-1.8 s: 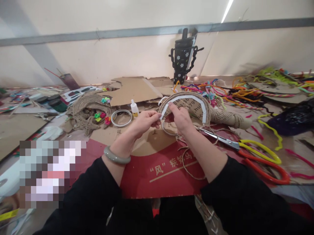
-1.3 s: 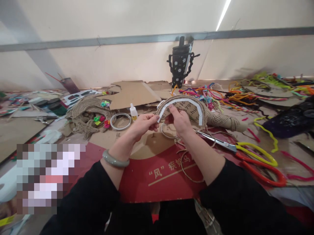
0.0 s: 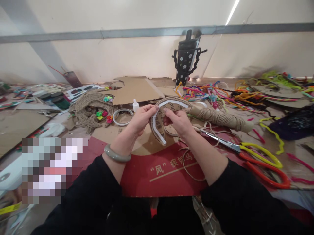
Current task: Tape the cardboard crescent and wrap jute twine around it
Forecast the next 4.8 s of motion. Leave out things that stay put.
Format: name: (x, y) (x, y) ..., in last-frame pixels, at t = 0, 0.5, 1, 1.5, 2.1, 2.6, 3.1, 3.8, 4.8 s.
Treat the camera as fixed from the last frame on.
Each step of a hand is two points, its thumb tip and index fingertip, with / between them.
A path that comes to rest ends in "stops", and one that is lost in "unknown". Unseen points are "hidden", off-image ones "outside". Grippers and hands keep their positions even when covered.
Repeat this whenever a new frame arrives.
cardboard crescent with white tape and jute trim: (163, 108) (156, 113) (155, 119) (155, 121) (154, 131) (158, 134) (165, 135) stops
right hand: (162, 108)/(165, 118) (166, 106)/(166, 111) (167, 109)/(167, 110) (169, 107)/(167, 109) (162, 109)/(162, 111) (162, 109)/(160, 106) (159, 111)/(155, 107) (158, 113)/(153, 108) (158, 113)/(153, 107)

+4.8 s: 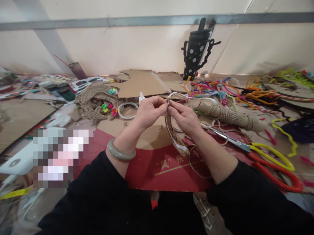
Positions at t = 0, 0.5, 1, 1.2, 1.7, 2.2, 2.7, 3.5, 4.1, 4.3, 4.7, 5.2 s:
cardboard crescent with white tape and jute trim: (170, 129) (170, 130) (171, 131) (170, 131) (170, 131) (170, 131) (171, 129) (173, 98) (167, 91) (167, 97) (170, 108) (166, 113)
left hand: (168, 105)/(167, 108) (168, 104)/(167, 106) (168, 104)/(168, 106) (168, 104)/(168, 107) (170, 105)/(168, 107) (171, 105)/(167, 108) (170, 105)/(165, 109) (173, 105)/(170, 102) (170, 95)/(165, 93) (163, 90)/(166, 96) (169, 98)/(168, 105) (167, 101)/(166, 99)
right hand: (167, 108)/(161, 101) (167, 107)/(162, 100) (166, 108)/(161, 102) (167, 108)/(162, 103) (167, 109)/(162, 104) (167, 110)/(162, 104) (167, 110)/(164, 103) (176, 101)/(172, 101) (167, 110)/(164, 97) (176, 101)/(171, 95) (172, 103)/(171, 105) (171, 109)/(170, 109)

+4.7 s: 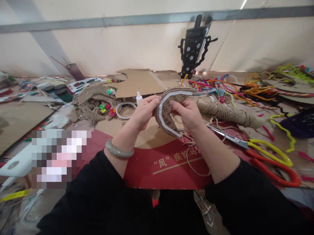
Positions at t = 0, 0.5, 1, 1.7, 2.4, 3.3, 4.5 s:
cardboard crescent with white tape and jute trim: (167, 107) (163, 112) (161, 118) stops
left hand: (165, 97)/(165, 104) (163, 100)/(163, 98) (164, 105)/(167, 107) stops
right hand: (168, 101)/(168, 104) (168, 108)/(167, 108) (166, 113)/(161, 103) (164, 114)/(161, 105) (164, 115)/(159, 105) (165, 115)/(159, 106) (166, 115)/(160, 108)

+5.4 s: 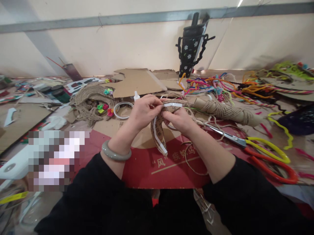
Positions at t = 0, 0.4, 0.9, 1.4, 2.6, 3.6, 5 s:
cardboard crescent with white tape and jute trim: (159, 117) (159, 118) (159, 117) (159, 118) (159, 117) (163, 109) (163, 111)
left hand: (161, 106)/(163, 108) (161, 106)/(163, 108) (160, 107)/(162, 109) (160, 106)/(162, 109) (161, 106)/(162, 108) (162, 104)/(162, 101) (164, 104)/(159, 102)
right hand: (163, 114)/(157, 104) (163, 114)/(157, 105) (162, 115)/(157, 108) (163, 115)/(156, 106) (163, 115)/(156, 103) (167, 105)/(163, 98) (162, 110)/(157, 106)

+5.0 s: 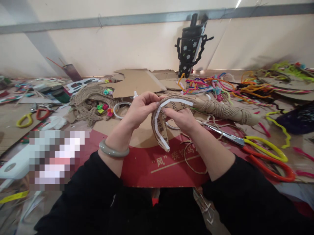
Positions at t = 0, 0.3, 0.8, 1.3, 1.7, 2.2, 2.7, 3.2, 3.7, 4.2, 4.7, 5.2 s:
cardboard crescent with white tape and jute trim: (162, 111) (164, 109) (165, 108) (167, 106) (168, 105) (172, 99) (178, 96) (179, 95) (184, 93) (185, 92) (187, 91) (189, 91)
left hand: (163, 104)/(158, 102) (164, 104)/(161, 101) (164, 103)/(162, 103) (166, 104)/(163, 106) (165, 102)/(163, 106) (166, 102)/(163, 107) (166, 104)/(164, 109) (167, 104)/(163, 111) (168, 105)/(163, 110) (167, 106)/(163, 111) (167, 106)/(163, 112) (167, 107)/(163, 115)
right hand: (161, 110)/(157, 106) (163, 107)/(159, 101) (165, 105)/(161, 98) (167, 102)/(164, 97) (170, 100)/(166, 97) (167, 102)/(165, 105) (168, 101)/(168, 107) (169, 100)/(169, 107) (167, 101)/(166, 108) (165, 102)/(167, 110) (164, 103)/(166, 109) (167, 101)/(169, 109)

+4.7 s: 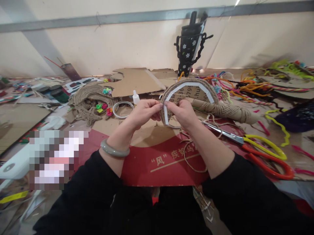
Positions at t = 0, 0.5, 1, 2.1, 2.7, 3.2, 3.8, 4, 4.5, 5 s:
cardboard crescent with white tape and jute trim: (186, 90) (188, 90) (193, 89) (188, 88) (192, 88) (194, 88) (195, 88) (194, 88) (194, 88) (185, 90)
left hand: (166, 105)/(162, 111) (166, 106)/(163, 114) (167, 110)/(164, 119) (167, 103)/(161, 111) (169, 111)/(163, 117) (168, 114)/(164, 120) (172, 119)/(168, 121) (171, 108)/(167, 119) (171, 114)/(165, 120) (170, 103)/(162, 110)
right hand: (164, 102)/(165, 108) (166, 100)/(168, 108) (169, 96)/(170, 106) (166, 98)/(165, 107) (167, 95)/(168, 107) (169, 92)/(170, 105) (172, 89)/(170, 103) (171, 91)/(170, 103) (171, 90)/(169, 104) (161, 100)/(163, 109)

